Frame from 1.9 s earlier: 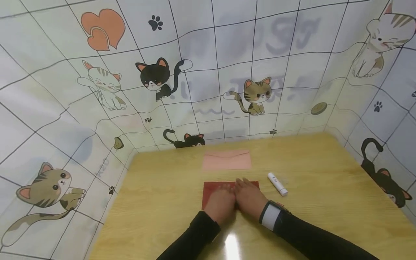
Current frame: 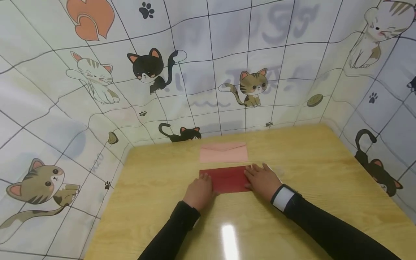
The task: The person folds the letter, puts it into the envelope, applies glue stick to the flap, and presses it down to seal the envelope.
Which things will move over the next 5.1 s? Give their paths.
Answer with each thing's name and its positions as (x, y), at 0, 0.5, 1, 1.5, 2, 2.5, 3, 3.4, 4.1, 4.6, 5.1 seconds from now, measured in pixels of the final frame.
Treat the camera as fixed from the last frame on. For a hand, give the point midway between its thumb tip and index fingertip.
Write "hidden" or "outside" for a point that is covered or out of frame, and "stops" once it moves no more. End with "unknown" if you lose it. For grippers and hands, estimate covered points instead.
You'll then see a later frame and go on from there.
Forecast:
white glue stick: hidden hidden (272, 175) (270, 174) (233, 173) (234, 171) (233, 173) (233, 172) (237, 174) (244, 174) (244, 178)
clear glue stick cap: (280, 172) (280, 172) (280, 172) (280, 172) (280, 172) (280, 172) (280, 172) (280, 172) (273, 172) (251, 167) (248, 170)
left hand: (216, 186) (215, 180) (215, 184) (232, 181) (241, 171) (240, 170) (240, 171) (239, 170) (245, 175) (249, 178) (250, 181)
right hand: (248, 179) (246, 174) (273, 178) (275, 183) (243, 180) (241, 180) (243, 180) (247, 176) (270, 174) (252, 169) (249, 173)

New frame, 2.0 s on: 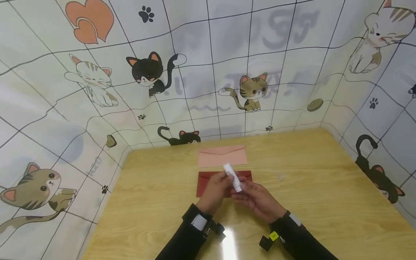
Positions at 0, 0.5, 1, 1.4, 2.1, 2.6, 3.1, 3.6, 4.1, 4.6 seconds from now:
white glue stick: (233, 178) (234, 176) (233, 178) (233, 177) (237, 179) (244, 179) (243, 183) (244, 180) (236, 176) (241, 178)
clear glue stick cap: (281, 177) (281, 177) (281, 177) (281, 177) (273, 177) (251, 171) (247, 175) (248, 173) (234, 167) (240, 169)
left hand: (240, 176) (240, 175) (239, 176) (239, 175) (245, 180) (248, 184) (250, 186) (251, 185) (244, 178) (244, 178)
right hand: (242, 185) (241, 185) (243, 185) (247, 181) (270, 179) (252, 174) (249, 179) (247, 179) (241, 184) (244, 185)

